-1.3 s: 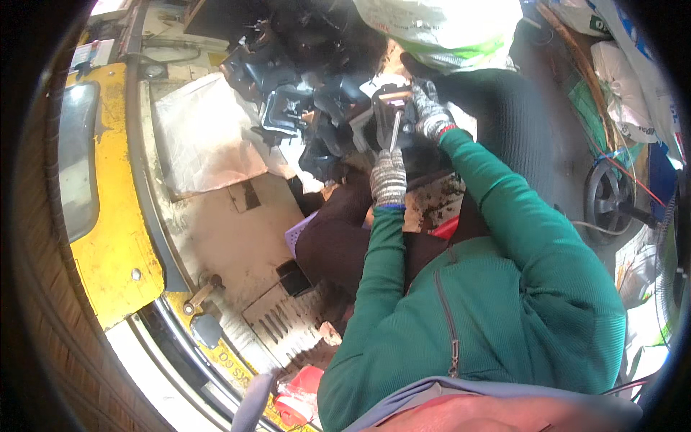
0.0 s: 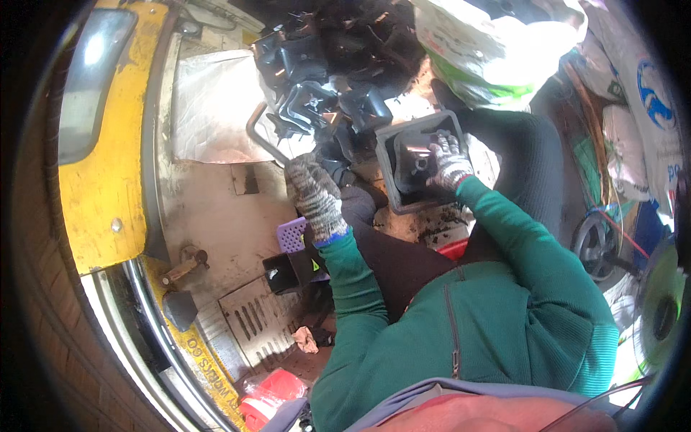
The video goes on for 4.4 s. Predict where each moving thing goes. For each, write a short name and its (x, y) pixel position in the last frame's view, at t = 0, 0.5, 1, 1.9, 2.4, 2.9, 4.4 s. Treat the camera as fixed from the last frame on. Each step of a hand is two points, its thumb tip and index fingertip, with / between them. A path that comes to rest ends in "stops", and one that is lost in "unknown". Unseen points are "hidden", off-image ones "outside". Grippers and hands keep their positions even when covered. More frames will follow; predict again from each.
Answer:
bent metal rod tool: (265, 144) (282, 189) (279, 196) (434, 139) (412, 138) (381, 166) (395, 148)
black molded square part: hidden (331, 134) (337, 136) (465, 174) (459, 166) (445, 155) (417, 127)
left hand: (313, 171)/(305, 162) (293, 201)/(301, 199) (295, 210)/(302, 197) (427, 182)/(425, 167) (424, 175)/(416, 151) (392, 186)/(391, 188) (404, 173)/(408, 174)
right hand: (430, 181)/(433, 142) (346, 131)/(349, 137) (347, 134)/(346, 132) (481, 161)/(476, 159) (461, 160)/(459, 158) (463, 143)/(457, 143) (425, 140)/(435, 104)

